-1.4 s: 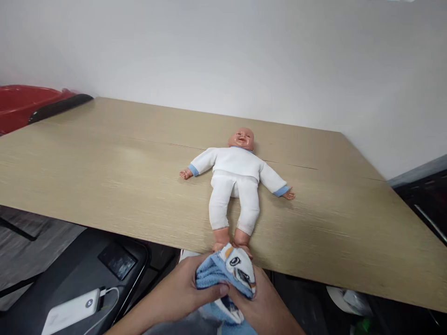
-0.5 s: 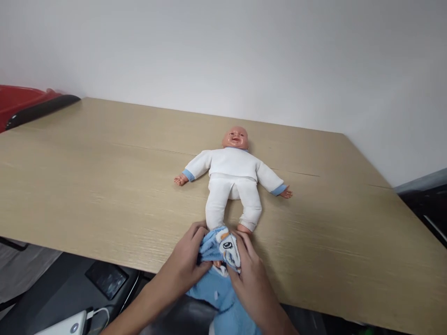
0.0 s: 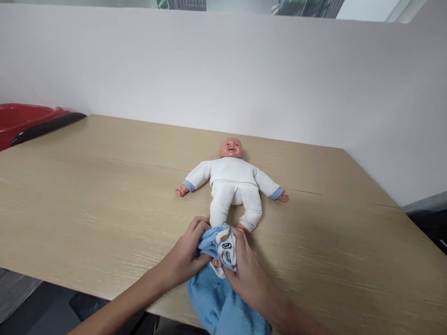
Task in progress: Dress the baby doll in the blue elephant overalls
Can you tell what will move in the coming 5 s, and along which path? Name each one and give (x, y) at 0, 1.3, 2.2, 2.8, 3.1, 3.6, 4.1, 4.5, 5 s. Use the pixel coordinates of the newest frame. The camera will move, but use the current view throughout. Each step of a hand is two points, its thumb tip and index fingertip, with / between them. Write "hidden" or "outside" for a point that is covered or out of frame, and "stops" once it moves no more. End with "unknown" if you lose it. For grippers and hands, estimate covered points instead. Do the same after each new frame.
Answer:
blue elephant overalls: (222, 277) (220, 250) (249, 274) (240, 259) (239, 261) (242, 259) (247, 249) (250, 258) (252, 260)
left hand: (208, 254)/(215, 240) (199, 245)/(212, 215) (241, 246)/(243, 243) (245, 257)/(256, 247) (239, 258)/(247, 248) (245, 258)/(252, 249) (254, 243)/(259, 237) (240, 277)/(259, 258) (249, 254)/(251, 237)
right hand: (222, 257)/(225, 227) (224, 242)/(222, 221) (253, 275)/(250, 259) (254, 274)/(248, 262) (261, 253)/(248, 251) (254, 245)/(248, 232) (254, 255)/(248, 239) (243, 276)/(251, 251) (253, 267)/(259, 264)

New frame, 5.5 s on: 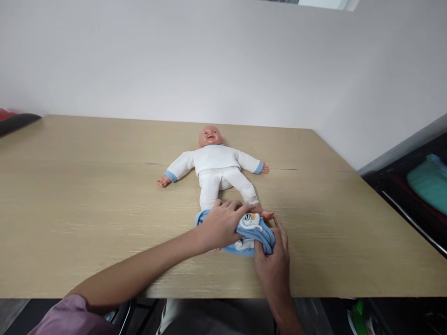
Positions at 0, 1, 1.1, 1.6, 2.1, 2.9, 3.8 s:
blue elephant overalls: (248, 233) (243, 217) (242, 216) (241, 218) (240, 210) (235, 211) (223, 197)
left hand: (244, 233)/(253, 207) (243, 215)/(250, 208) (242, 215)/(250, 209) (233, 228)/(258, 200) (245, 214)/(245, 208) (212, 214)/(209, 214) (204, 173)/(203, 178)
right hand: (259, 238)/(260, 227) (254, 211)/(251, 204) (252, 209)/(249, 206) (247, 231)/(257, 208) (255, 210)/(249, 206) (254, 187)/(253, 191) (234, 169)/(236, 171)

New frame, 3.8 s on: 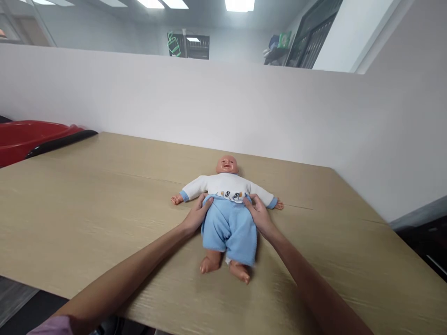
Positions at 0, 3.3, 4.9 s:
baby doll: (228, 206) (229, 215) (216, 211)
left hand: (215, 199)/(213, 203) (212, 197)/(211, 198) (188, 186)/(189, 191)

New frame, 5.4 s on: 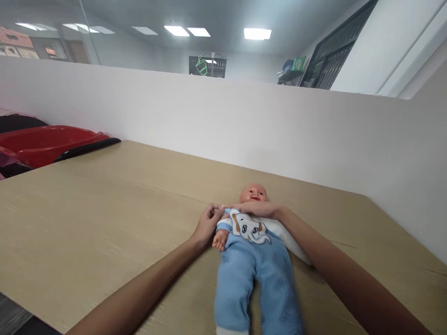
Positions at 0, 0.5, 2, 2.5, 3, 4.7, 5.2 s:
blue elephant overalls: (254, 262) (255, 264) (262, 265) (257, 272) (256, 271) (250, 267) (253, 264)
baby doll: (254, 247) (255, 247) (261, 249) (257, 255) (262, 254) (254, 251) (255, 249)
left hand: (224, 207)/(222, 211) (226, 232)/(216, 212) (203, 229)/(199, 224) (291, 245)/(291, 239) (289, 247)/(292, 248) (285, 231)/(278, 231) (283, 222)/(277, 222)
right hand: (231, 214)/(224, 220) (218, 217)/(219, 214) (308, 270)/(299, 254) (331, 272)/(328, 259) (293, 242)/(290, 232) (295, 238)/(289, 237) (282, 226)/(281, 225)

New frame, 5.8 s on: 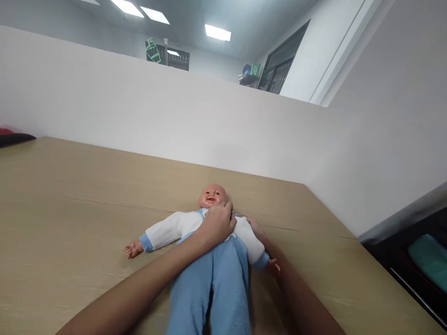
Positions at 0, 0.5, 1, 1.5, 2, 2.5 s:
left hand: (231, 216)/(231, 215) (225, 213)/(226, 212) (228, 218)/(224, 212) (183, 241)/(181, 248) (183, 243)/(186, 238) (255, 250)/(256, 233)

